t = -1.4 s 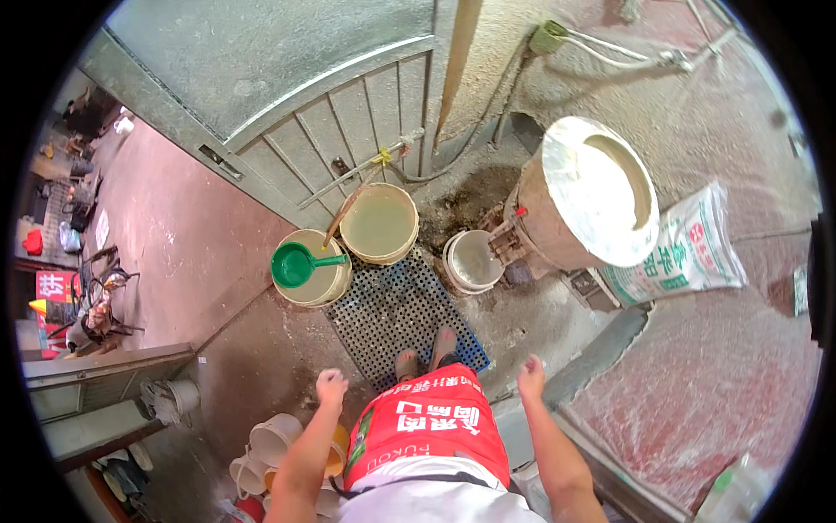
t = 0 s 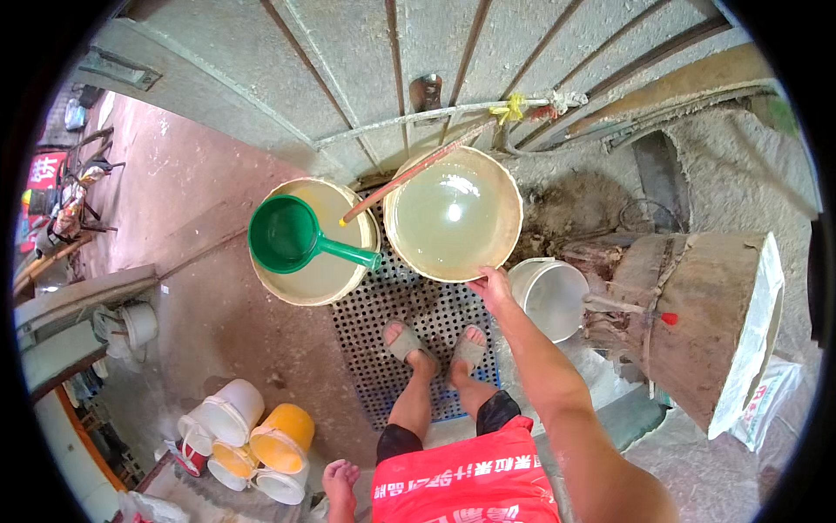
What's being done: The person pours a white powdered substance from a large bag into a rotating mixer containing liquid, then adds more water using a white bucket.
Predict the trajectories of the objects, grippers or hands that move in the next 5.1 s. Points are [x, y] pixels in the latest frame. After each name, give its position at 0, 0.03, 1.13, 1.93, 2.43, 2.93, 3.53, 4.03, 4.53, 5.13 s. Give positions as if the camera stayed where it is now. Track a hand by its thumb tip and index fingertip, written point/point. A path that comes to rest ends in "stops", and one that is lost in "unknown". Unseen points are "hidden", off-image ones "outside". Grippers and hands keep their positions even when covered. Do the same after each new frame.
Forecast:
large cream-white plastic bucket with handle: [453, 214] [454, 216] [464, 228] [429, 245] [399, 365] outside hidden hidden hidden hidden
left hand: [345, 466]/[343, 462] [346, 466]/[344, 463] [341, 451]/[340, 447] [352, 475]/[350, 470] [341, 461]/[338, 455] [396, 388]/[419, 384] [492, 423]/[516, 416] [581, 480]/[581, 450] [614, 508]/[605, 464] [649, 522]/[623, 478]
right hand: [482, 268]/[482, 262] [485, 269]/[484, 263] [506, 290]/[524, 267] [459, 272]/[474, 265] [465, 322]/[482, 315] outside unknown

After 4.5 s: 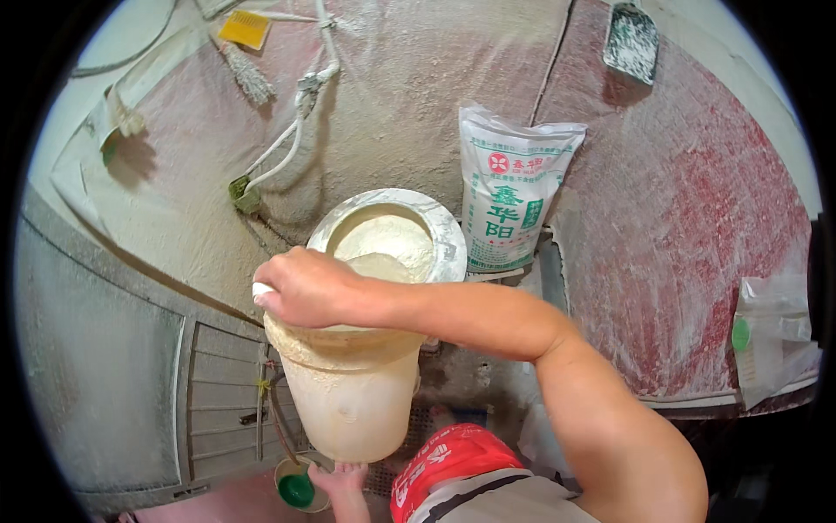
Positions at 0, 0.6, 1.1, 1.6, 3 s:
large cream-white plastic bucket with handle: [349, 373] [353, 370] [363, 362] [350, 371] [345, 372]
right hand: [268, 297]/[275, 294] [273, 294]/[282, 292] [279, 296]/[290, 294] [278, 307]/[286, 303] [287, 322]/[279, 311]

